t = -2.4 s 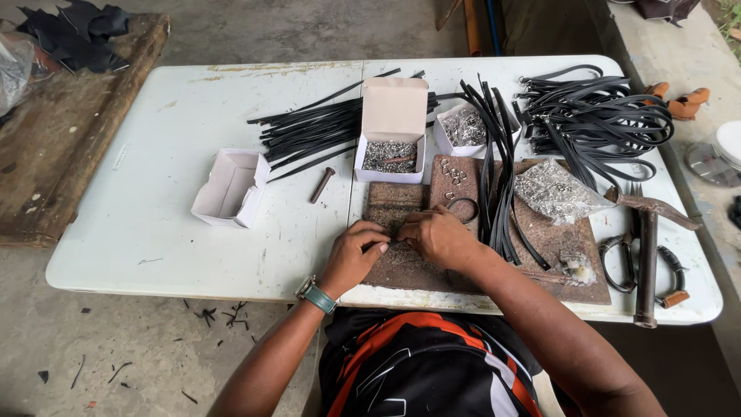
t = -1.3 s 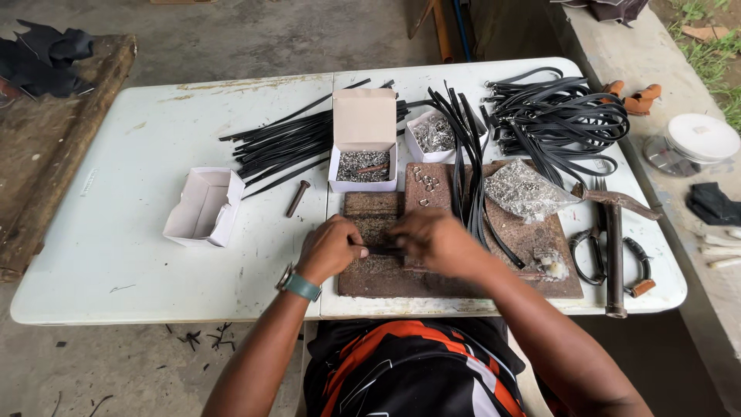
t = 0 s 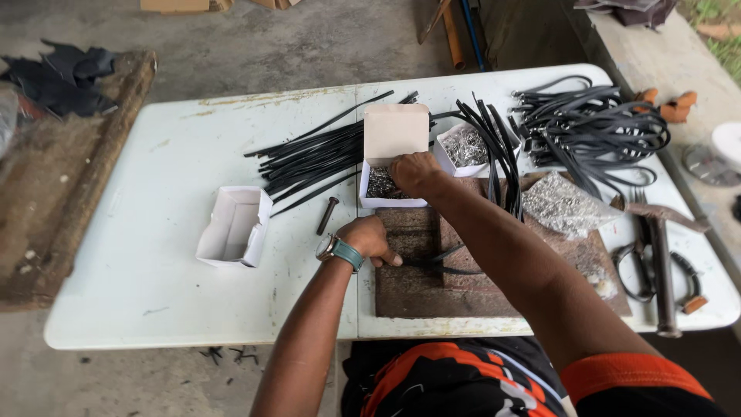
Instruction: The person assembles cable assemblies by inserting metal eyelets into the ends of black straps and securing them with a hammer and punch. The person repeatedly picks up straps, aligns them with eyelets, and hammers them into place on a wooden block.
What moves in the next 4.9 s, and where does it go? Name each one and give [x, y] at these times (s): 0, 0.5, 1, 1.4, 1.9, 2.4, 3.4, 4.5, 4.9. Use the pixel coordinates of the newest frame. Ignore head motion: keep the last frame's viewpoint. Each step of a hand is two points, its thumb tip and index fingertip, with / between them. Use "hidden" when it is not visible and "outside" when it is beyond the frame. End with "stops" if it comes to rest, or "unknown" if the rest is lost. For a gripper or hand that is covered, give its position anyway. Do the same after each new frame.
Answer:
black leather strap: [438, 263] [433, 262] [433, 256] [408, 258] [439, 258] [444, 258] [438, 253] [470, 245] [420, 258]
right hand: [395, 168]/[405, 178] [391, 166]/[392, 170] [405, 235]/[398, 233] [417, 262]/[408, 257] [401, 345]/[389, 352] [432, 162]/[430, 158] [397, 179]/[391, 176] [395, 258]/[393, 241] [396, 255]/[389, 241]

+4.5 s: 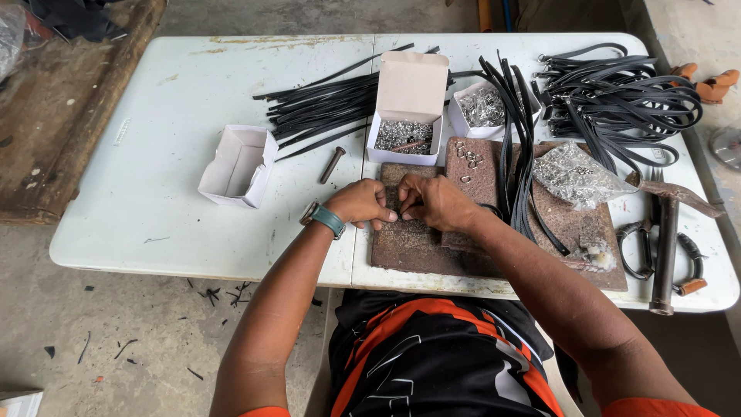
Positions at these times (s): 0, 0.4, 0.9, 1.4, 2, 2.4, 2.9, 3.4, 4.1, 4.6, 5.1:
metal punch: [331, 164] [331, 164] [339, 164] [385, 185] [393, 198] [394, 202] [396, 204] [396, 201] [359, 179] [359, 191] [359, 191]
claw hammer: [667, 237] [667, 237] [667, 237] [667, 237] [665, 242] [731, 207] [479, 159] [437, 197] [673, 236] [664, 230] [672, 254]
black leather strap: [486, 210] [432, 217] [489, 207] [448, 215] [448, 215] [448, 215] [448, 215] [448, 215] [448, 215] [450, 218] [432, 204]
left hand: [394, 219]/[381, 210] [394, 220]/[383, 211] [339, 181]/[326, 177] [384, 203]/[385, 185] [401, 213]/[398, 202] [402, 214]/[401, 202] [404, 215]/[400, 203] [402, 211]/[397, 204] [352, 195]/[347, 196] [389, 231]/[393, 214] [414, 219]/[418, 204]
right hand: [406, 216]/[406, 199] [407, 215]/[402, 200] [408, 217]/[399, 198] [444, 207]/[431, 184] [646, 262]/[679, 262] [697, 242]/[703, 242] [486, 185]/[486, 170] [470, 198]/[473, 191] [674, 267]/[692, 240] [655, 228]/[676, 212] [422, 218]/[417, 199]

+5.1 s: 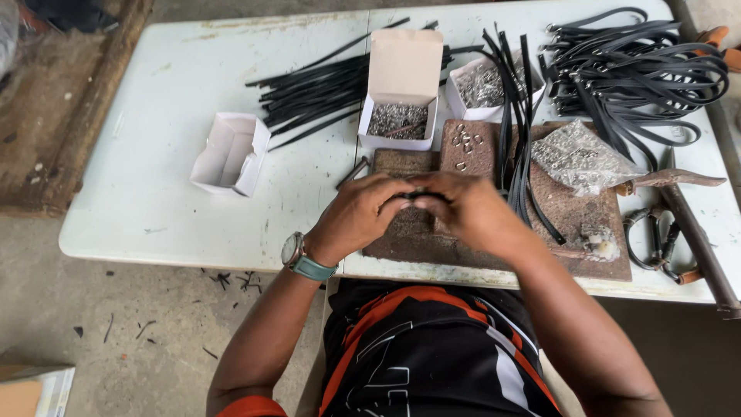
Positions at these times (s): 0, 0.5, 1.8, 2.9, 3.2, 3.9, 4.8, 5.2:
black leather strap: [415, 193] [460, 224] [475, 231] [500, 247] [520, 243] [515, 243] [533, 240] hidden
left hand: [408, 206]/[412, 190] [454, 238]/[448, 223] [455, 221]/[450, 223] [479, 255]/[474, 238] [483, 249]/[465, 249] [480, 245]/[476, 245] [495, 245]/[493, 229] [473, 222]/[475, 191]
right hand: [415, 204]/[410, 185] [473, 230]/[466, 218] [468, 230]/[466, 238] [487, 245]/[479, 248] [502, 250]/[497, 247] [501, 246]/[506, 241] [498, 237]/[495, 240] [617, 169]/[610, 169]

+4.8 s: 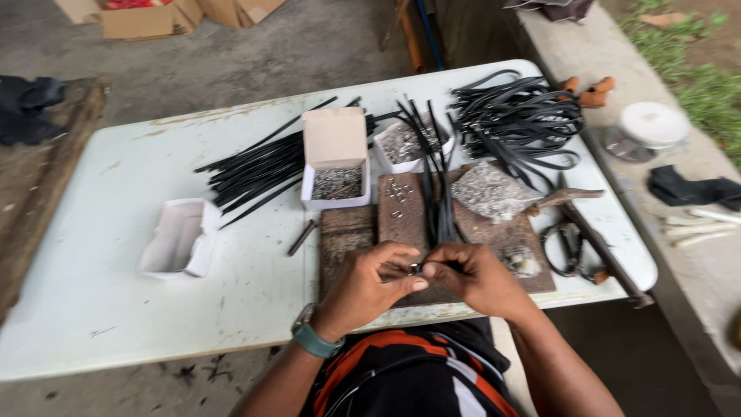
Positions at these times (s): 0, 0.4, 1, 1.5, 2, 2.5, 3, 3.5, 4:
black leather strap: hidden hidden hidden hidden hidden hidden [439, 212] [427, 207] [420, 212]
left hand: [419, 277]/[416, 263] [400, 261]/[397, 233] [363, 270]/[357, 256] [355, 273]/[348, 261] [344, 276]/[336, 266] [389, 257]/[385, 259] [448, 250]/[431, 254] [406, 234]/[414, 244] [403, 238]/[411, 246]
right hand: [424, 270]/[423, 274] [508, 198]/[504, 199] [504, 161]/[516, 152] [529, 145]/[523, 145] [493, 165]/[495, 170] [489, 186]/[486, 189] [503, 173]/[502, 182] [495, 177]/[492, 176] [496, 175]/[501, 171]

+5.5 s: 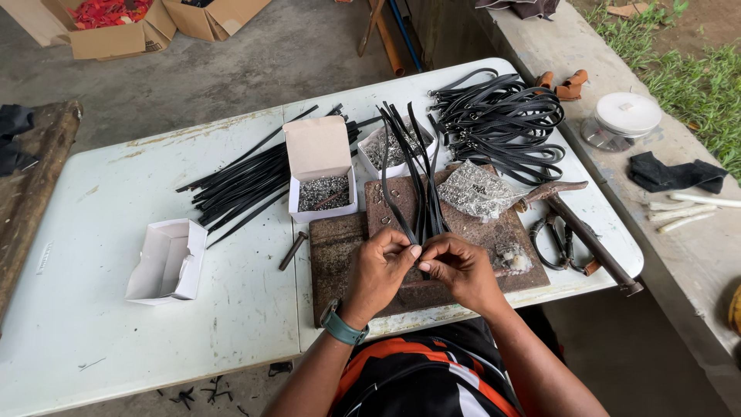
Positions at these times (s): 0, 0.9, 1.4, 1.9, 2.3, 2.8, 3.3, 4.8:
black leather strap: [395, 208] [389, 195] [456, 217] [471, 217] [456, 209] [437, 218] [463, 204] [459, 200]
left hand: [418, 248]/[410, 248] [419, 266]/[428, 252] [400, 194]/[410, 186] [357, 204]/[359, 199] [421, 254]/[425, 243] [418, 261]/[417, 255] [308, 203]/[306, 199] [413, 236]/[415, 226]
right hand: [423, 266]/[424, 262] [420, 273]/[416, 269] [496, 264]/[494, 259] [603, 277]/[596, 265] [440, 259]/[439, 254] [428, 263]/[427, 257] [444, 250]/[446, 248] [433, 231]/[433, 228]

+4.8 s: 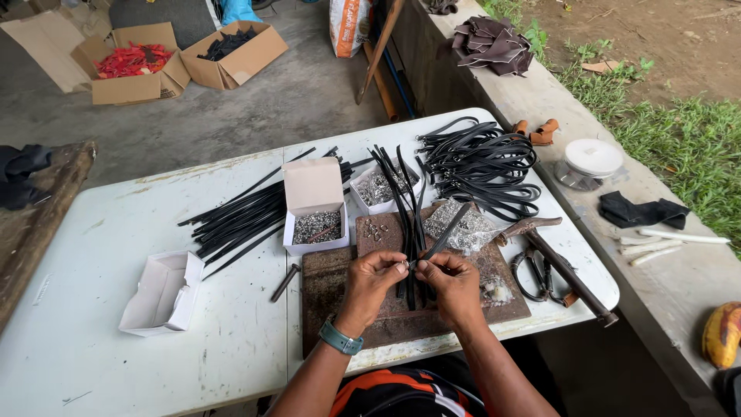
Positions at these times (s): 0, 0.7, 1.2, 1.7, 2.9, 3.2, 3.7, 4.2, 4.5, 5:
black leather strap: [446, 234] [439, 228] [437, 217] [443, 219] [453, 221] [459, 212] [458, 221] [437, 227] [423, 234] [427, 231]
small metal ring: hidden hidden hidden hidden hidden hidden [397, 250] [400, 258] [403, 264] hidden
left hand: [403, 267]/[405, 257] [401, 262]/[399, 250] [396, 256]/[395, 244] [390, 273]/[391, 263] [410, 276]/[408, 280] [395, 270]/[398, 261] [399, 262]/[396, 249] [398, 265]/[396, 254] [398, 272]/[398, 261] [396, 274]/[393, 265]
right hand: [422, 263]/[422, 260] [417, 257]/[417, 256] [403, 248]/[404, 247] [414, 245]/[415, 242] [426, 246]/[426, 243] [429, 240]/[428, 239] [430, 250]/[430, 248] [417, 257]/[416, 250] [416, 259]/[409, 255] [407, 269]/[408, 264]

